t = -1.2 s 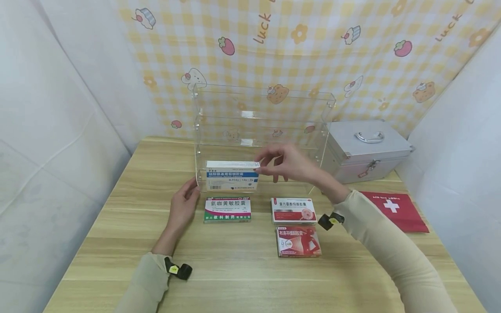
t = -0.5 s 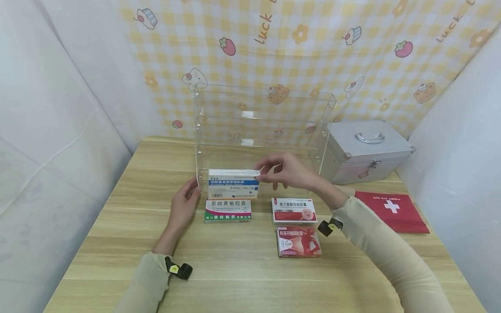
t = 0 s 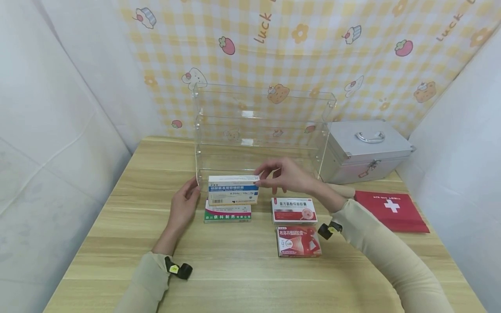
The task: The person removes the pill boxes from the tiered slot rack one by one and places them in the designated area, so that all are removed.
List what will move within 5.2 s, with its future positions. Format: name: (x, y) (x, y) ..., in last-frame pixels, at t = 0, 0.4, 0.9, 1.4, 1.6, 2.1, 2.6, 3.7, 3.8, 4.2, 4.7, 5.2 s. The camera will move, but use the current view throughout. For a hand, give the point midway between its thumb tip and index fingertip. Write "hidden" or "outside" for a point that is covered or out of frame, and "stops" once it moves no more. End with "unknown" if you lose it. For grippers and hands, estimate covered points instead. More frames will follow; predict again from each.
blue and white pill box: (233, 190) (233, 195) (233, 200) (232, 206) (232, 209) (231, 217) (229, 222) (231, 228) stops
right hand: (254, 181) (253, 187) (252, 190) (252, 197) (251, 200) (250, 207) (249, 211) (251, 216) stops

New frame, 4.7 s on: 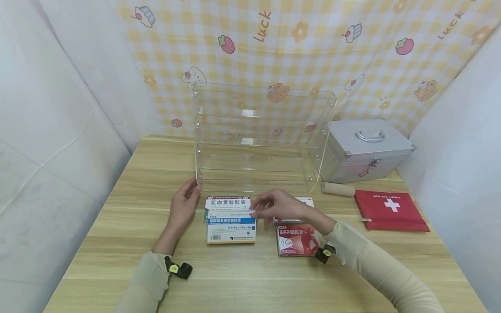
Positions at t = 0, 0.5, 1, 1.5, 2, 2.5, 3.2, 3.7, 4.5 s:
blue and white pill box: (231, 228) (231, 227) (231, 230) (230, 234) (229, 237) stops
right hand: (249, 217) (248, 216) (248, 218) (247, 221) (246, 224) stops

